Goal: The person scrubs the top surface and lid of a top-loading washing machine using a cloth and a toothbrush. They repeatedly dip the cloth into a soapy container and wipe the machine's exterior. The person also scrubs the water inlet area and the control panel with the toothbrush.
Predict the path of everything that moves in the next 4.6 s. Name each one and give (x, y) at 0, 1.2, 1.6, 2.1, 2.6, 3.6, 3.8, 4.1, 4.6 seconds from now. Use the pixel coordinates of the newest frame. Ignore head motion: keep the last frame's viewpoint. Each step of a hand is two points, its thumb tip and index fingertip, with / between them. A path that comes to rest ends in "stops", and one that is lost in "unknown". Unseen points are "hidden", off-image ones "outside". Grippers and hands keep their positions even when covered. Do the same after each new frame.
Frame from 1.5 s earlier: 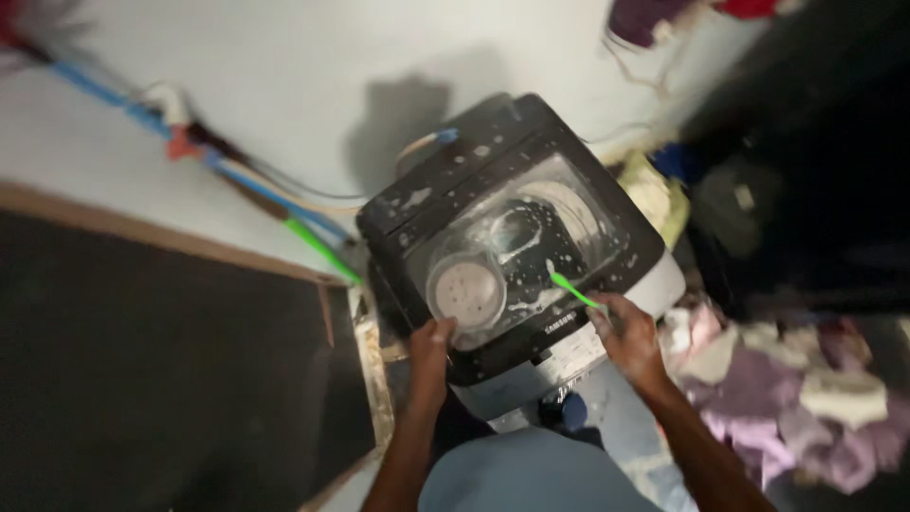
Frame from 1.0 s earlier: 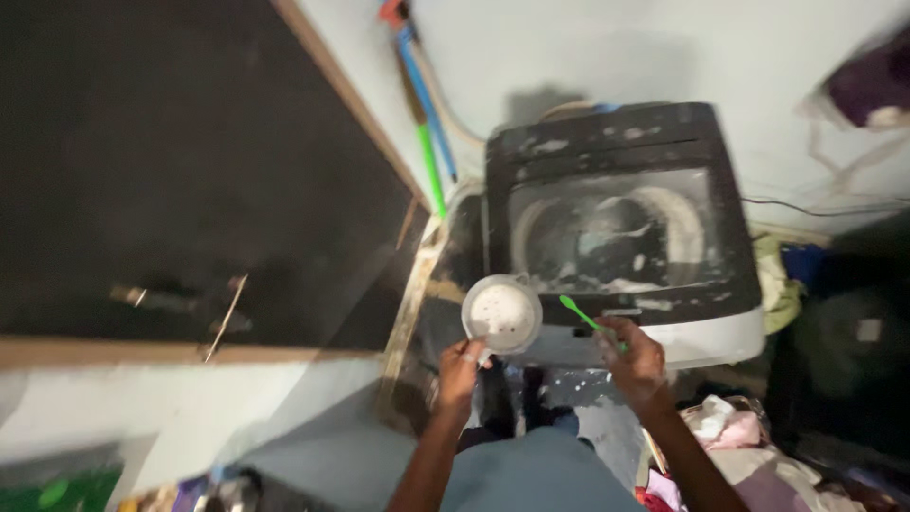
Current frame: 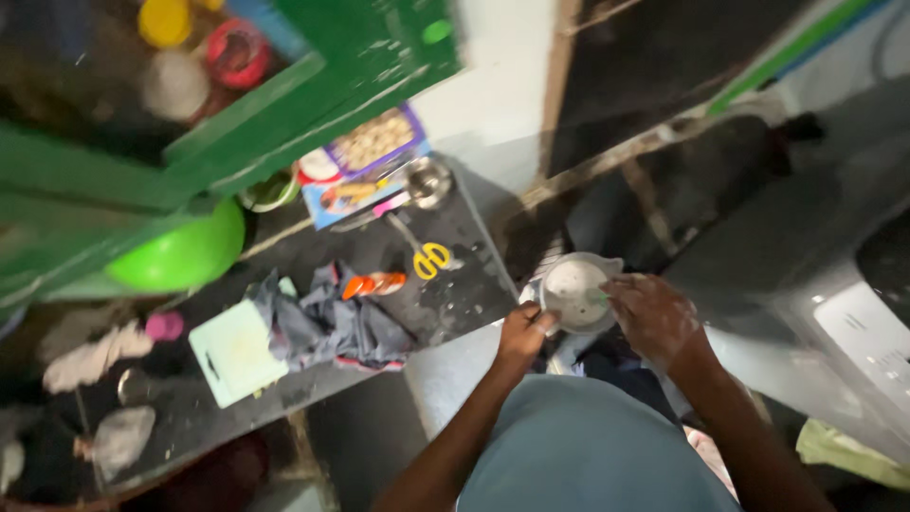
clear plastic mug of soapy water: (580, 292) (457, 299) stops
green toothbrush: (600, 299) (475, 287) stops
grey cloth with red hem: (306, 327) (306, 327) (306, 327) (306, 327) (306, 327) (279, 349) (264, 350) (248, 360) (238, 385)
second grey cloth with red hem: (364, 330) (364, 330) (336, 316) (356, 325) (357, 335) (204, 401) stops
left hand: (554, 315)/(551, 324) (363, 352)/(351, 349) (334, 354)/(336, 354) (367, 372)/(344, 355) (379, 382)/(352, 365) (207, 402)/(196, 380) (181, 405)/(169, 390) (165, 412)/(140, 383) (94, 428)/(98, 392)
right hand: (611, 303)/(605, 287) (510, 345)/(506, 334) (496, 344)/(489, 331) (463, 362)/(452, 349) (462, 406)/(455, 394) (324, 414)/(332, 394) (239, 411)/(248, 372) (229, 409)/(246, 369) (262, 362)/(255, 350)

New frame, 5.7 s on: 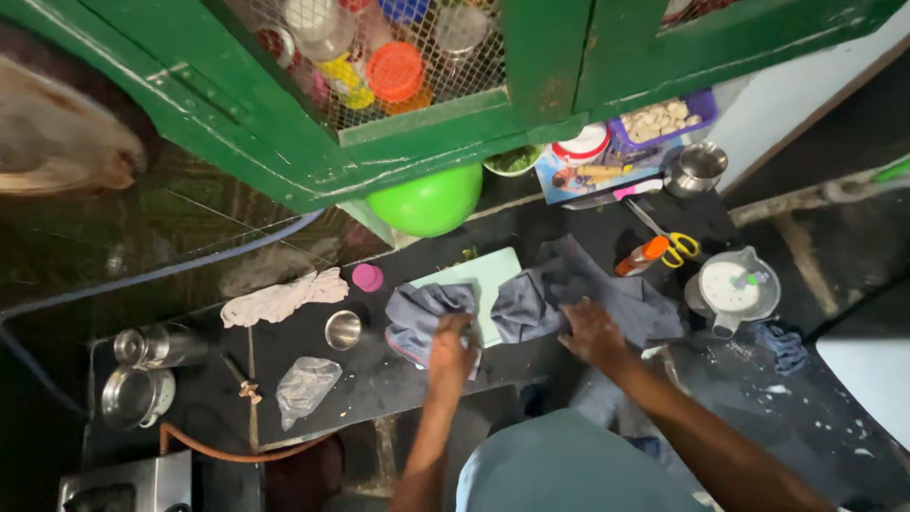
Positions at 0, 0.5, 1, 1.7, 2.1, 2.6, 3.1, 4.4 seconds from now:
dark grey cloth strip: (526, 306) (521, 305) (537, 251) (535, 253) (471, 294) stops
second grey cloth with red hem: (614, 296) (614, 296) (614, 296) (614, 296) (623, 310) (608, 312) (592, 325) (699, 385)
left hand: (471, 334)/(473, 315) (495, 333)/(498, 317) (567, 314)/(520, 238) (464, 243)/(456, 245) (439, 315)/(423, 300) (549, 341)/(539, 309) (536, 305)/(543, 292) (677, 363)/(668, 344)
right hand: (560, 335)/(565, 303) (530, 308)/(531, 301) (571, 237)/(573, 222) (630, 224)/(636, 207) (575, 333)/(592, 308) (586, 325)/(598, 309) (621, 324)/(626, 302) (703, 394)/(726, 339)

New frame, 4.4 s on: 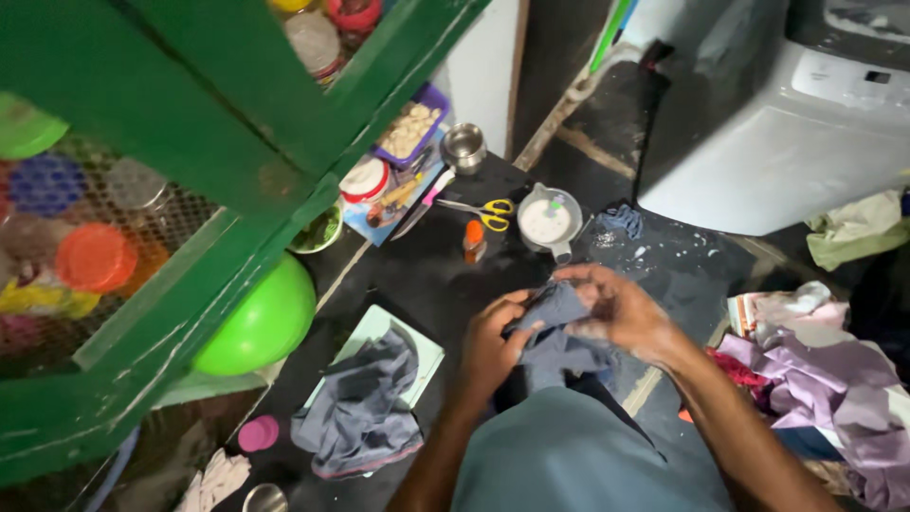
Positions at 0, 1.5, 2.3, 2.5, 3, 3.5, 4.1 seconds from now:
dark grey cloth strip: (373, 373) (361, 378) (438, 320) (448, 316) (439, 358) (447, 353) (505, 326)
second grey cloth with red hem: (559, 336) (452, 324) (475, 305) stops
left hand: (538, 325)/(523, 315) (368, 399)/(362, 393) (397, 344)/(375, 328) (413, 365)/(392, 345) (411, 354)/(398, 352) (435, 377)/(418, 373) (409, 342)/(402, 337)
right hand: (571, 334)/(557, 280) (463, 383)/(454, 348) (502, 274)/(498, 273) (508, 261)/(489, 246) (478, 340)/(454, 330) (495, 350)/(495, 350) (585, 318)/(606, 330)

